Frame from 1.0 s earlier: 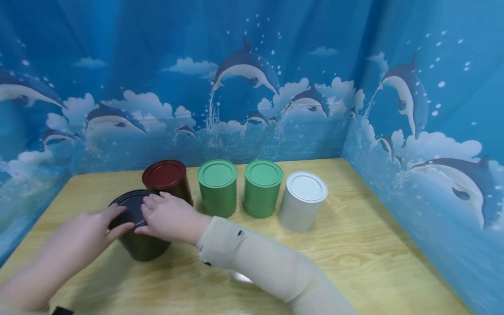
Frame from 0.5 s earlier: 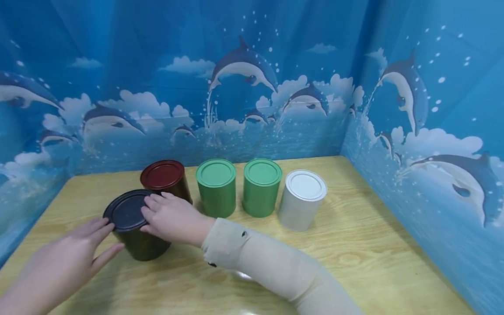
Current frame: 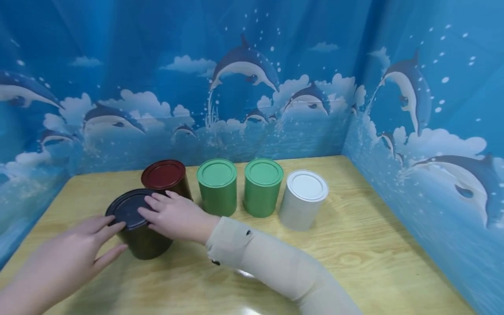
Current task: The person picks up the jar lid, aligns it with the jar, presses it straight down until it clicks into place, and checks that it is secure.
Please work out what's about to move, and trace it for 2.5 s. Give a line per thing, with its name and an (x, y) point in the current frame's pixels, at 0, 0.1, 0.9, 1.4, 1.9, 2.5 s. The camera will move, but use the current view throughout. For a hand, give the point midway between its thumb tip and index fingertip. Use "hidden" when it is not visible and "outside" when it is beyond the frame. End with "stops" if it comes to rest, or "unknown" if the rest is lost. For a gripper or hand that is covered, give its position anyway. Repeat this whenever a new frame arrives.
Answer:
left hand: (122, 242) (125, 244) (127, 232) (135, 210) (141, 206) unknown
right hand: (141, 220) (140, 222) (140, 226) (139, 213) (136, 210) unknown

